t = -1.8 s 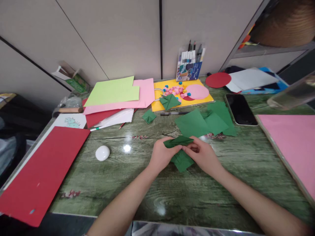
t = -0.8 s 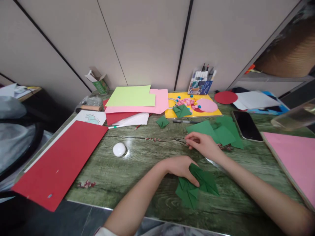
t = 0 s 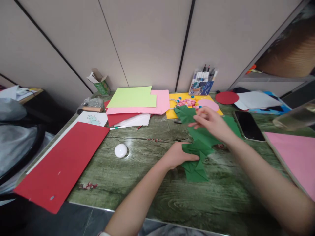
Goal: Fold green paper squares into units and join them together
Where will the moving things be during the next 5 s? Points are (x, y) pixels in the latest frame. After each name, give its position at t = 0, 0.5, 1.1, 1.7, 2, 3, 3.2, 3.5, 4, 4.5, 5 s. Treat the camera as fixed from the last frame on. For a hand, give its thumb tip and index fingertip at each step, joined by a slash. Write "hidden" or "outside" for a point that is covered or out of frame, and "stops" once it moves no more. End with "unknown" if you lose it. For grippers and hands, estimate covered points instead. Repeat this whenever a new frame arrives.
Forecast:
folded green paper unit: (188, 116) (207, 149) (202, 150) stops
left hand: (201, 161)/(200, 154) (198, 154)/(196, 148) (197, 153)/(195, 149) (196, 156)/(196, 153) (198, 157)/(198, 153) (198, 153)/(195, 148) (197, 153)/(194, 149) (196, 153)/(194, 149) (194, 151)/(193, 151) (195, 155)/(195, 152) (193, 153)/(194, 153)
right hand: (193, 118)/(193, 118) (216, 151)/(213, 149) (212, 153)/(211, 152) (210, 154)/(207, 151) (210, 154)/(207, 152) (211, 152)/(209, 149) (211, 153)/(208, 150) stops

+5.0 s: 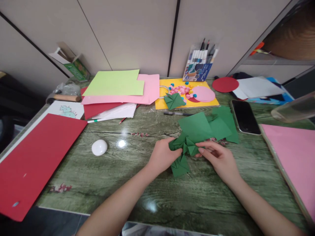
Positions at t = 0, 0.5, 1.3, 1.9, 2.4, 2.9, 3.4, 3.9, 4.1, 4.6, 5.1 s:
joined green origami units: (179, 157) (180, 158) (181, 157) (183, 158) (185, 159) (186, 159) (187, 159) (186, 159) (183, 151) (182, 147) (182, 145)
folded green paper unit: (190, 146) (192, 146) (193, 145) (195, 146) (196, 147) (198, 148) (198, 148) (199, 148) (192, 138) (189, 134) (187, 133)
left hand: (180, 150)/(182, 150) (183, 151)/(183, 149) (185, 149)/(183, 150) (189, 151)/(188, 148) (189, 152)/(188, 149) (190, 151)/(187, 153) (190, 152)/(187, 152) (191, 151)/(188, 151) (185, 144)/(183, 141) (182, 143)/(180, 139) (182, 143)/(179, 138)
right hand: (198, 150)/(197, 147) (199, 148)/(197, 147) (195, 150)/(196, 150) (197, 150)/(198, 150) (196, 150)/(199, 150) (194, 152)/(199, 152) (194, 151)/(199, 153) (194, 153)/(197, 151) (197, 151)/(205, 136) (187, 155)/(190, 159) (185, 147)/(187, 143)

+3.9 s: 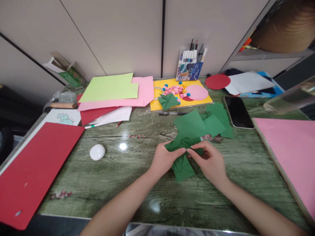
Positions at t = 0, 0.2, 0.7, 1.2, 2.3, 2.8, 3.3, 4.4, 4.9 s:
joined green origami units: (182, 157) (178, 150) (177, 146) (176, 144) (175, 145) (176, 146) (177, 145) (179, 154) (179, 152)
folded green paper unit: (193, 146) (186, 137) (183, 133) (181, 132) (179, 131) (181, 133) (183, 131) hidden hidden
left hand: (185, 149)/(183, 149) (179, 143)/(178, 140) (176, 142)/(174, 139) (176, 142)/(173, 137) (174, 141)/(171, 136) (177, 143)/(174, 138) (176, 142)/(176, 137) (180, 150)/(180, 146) (179, 148)/(180, 143)
right hand: (189, 151)/(192, 149) (191, 149)/(198, 134) (182, 154)/(185, 158) (179, 146)/(181, 141) (177, 142)/(181, 145) (177, 144)/(184, 148) (179, 142)/(183, 146) (180, 152)/(183, 151) (182, 152)/(179, 140)

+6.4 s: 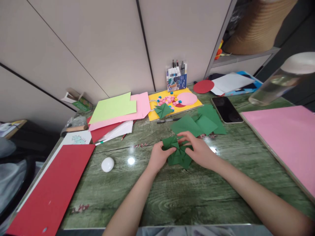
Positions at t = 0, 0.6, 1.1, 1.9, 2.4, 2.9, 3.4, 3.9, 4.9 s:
joined green origami units: (177, 152) (178, 152) (178, 151) (175, 147) stops
left hand: (176, 149)/(176, 144) (178, 151)/(177, 143) (178, 151)/(174, 142) (175, 146)/(170, 139) (175, 147)/(170, 139) (171, 143)/(170, 138) (171, 142)/(172, 141) (171, 142)/(171, 141) (172, 145)/(174, 136)
right hand: (189, 149)/(178, 137) (189, 151)/(177, 139) (187, 146)/(181, 137) (184, 141)/(197, 145) (183, 140)/(194, 146) (181, 145)/(179, 142) (180, 144)/(181, 142) (181, 143)/(181, 142) (182, 144)/(178, 142)

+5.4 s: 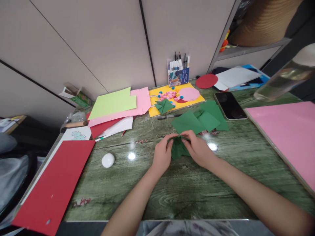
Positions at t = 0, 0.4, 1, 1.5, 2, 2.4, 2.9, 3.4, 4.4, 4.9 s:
left hand: (172, 141)/(178, 136) (171, 141)/(177, 135) (170, 142)/(176, 137) (171, 143)/(174, 139) (172, 142)/(172, 140) (171, 141)/(171, 139) (171, 141)/(171, 140) (171, 139)/(171, 141) (169, 139)/(172, 136) (169, 140)/(174, 137)
right hand: (185, 141)/(180, 136) (184, 140)/(181, 139) (184, 142)/(179, 137) (184, 143)/(182, 139) (183, 140)/(180, 138) (184, 139)/(184, 130) (184, 139)/(178, 136) (183, 139)/(179, 138) (182, 142)/(176, 141) (182, 143)/(175, 143)

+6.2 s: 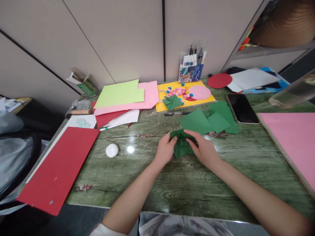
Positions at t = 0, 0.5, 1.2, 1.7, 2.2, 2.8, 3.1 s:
left hand: (176, 138)/(181, 135) (177, 139)/(181, 135) (178, 139)/(185, 133) (178, 140)/(184, 135) (179, 141)/(185, 136) (179, 141)/(186, 135) (183, 140)/(187, 135)
right hand: (189, 140)/(183, 132) (189, 140)/(183, 136) (190, 141)/(189, 138) (188, 138)/(187, 138) (187, 138)/(188, 136) (186, 140)/(185, 139) (186, 139)/(185, 137)

